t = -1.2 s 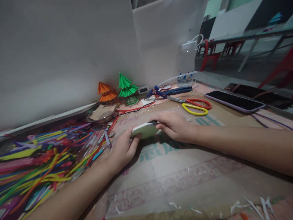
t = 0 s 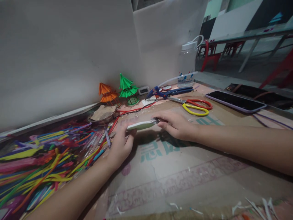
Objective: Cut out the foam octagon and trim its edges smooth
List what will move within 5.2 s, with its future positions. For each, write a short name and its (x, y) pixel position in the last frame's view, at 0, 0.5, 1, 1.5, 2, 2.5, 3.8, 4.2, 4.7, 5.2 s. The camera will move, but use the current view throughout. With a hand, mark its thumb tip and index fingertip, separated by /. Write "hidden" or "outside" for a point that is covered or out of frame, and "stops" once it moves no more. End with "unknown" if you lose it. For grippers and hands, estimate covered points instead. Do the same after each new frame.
green and white foam octagon: (141, 126) (141, 128) (141, 128) (142, 128) (143, 129) (144, 130) (143, 128) (144, 131) stops
small craft knife: (157, 120) (155, 124) (155, 124) (155, 122) (155, 124) (156, 126) (156, 117) (156, 119) (157, 122) (156, 118)
left hand: (134, 130)/(137, 127) (134, 130)/(138, 128) (134, 131)/(138, 128) (135, 131)/(139, 129) (136, 133)/(140, 129) (136, 134)/(141, 130) (139, 130)/(138, 126) (139, 134)/(140, 129) (139, 135)/(141, 132) (139, 133)/(140, 129)
right hand: (157, 123)/(151, 119) (156, 127)/(150, 124) (156, 127)/(150, 125) (157, 126)/(150, 123) (155, 128)/(148, 125) (155, 129)/(148, 127) (156, 122)/(151, 118) (156, 124)/(150, 120) (156, 125)/(151, 122) (156, 122)/(150, 120)

